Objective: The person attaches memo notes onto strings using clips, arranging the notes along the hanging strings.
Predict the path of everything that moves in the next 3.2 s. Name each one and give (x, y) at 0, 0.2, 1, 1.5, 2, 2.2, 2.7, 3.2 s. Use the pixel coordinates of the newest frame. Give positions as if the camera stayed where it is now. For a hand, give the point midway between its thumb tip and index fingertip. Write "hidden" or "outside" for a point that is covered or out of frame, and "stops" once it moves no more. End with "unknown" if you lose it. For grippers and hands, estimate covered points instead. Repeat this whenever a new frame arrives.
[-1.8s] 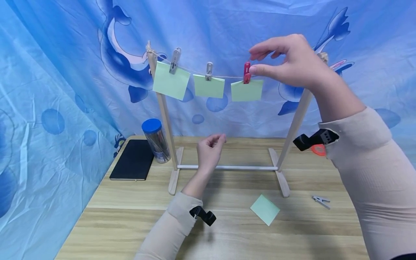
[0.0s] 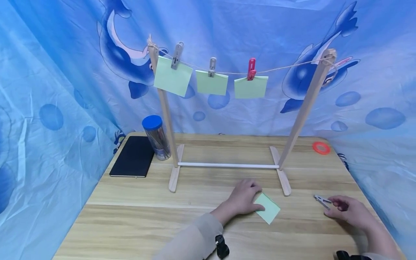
light green memo note: (267, 208) (264, 207) (257, 201) (258, 171) (266, 148) (272, 136) (287, 115) hidden
grey plastic clothespin: (322, 201) (323, 200) (324, 194) (324, 181) (328, 153) (337, 135) (353, 70) hidden
left hand: (262, 201) (260, 202) (252, 194) (247, 169) (253, 143) (257, 136) (268, 112) unknown
right hand: (327, 206) (326, 206) (328, 194) (326, 183) (335, 152) (346, 132) (364, 64) unknown

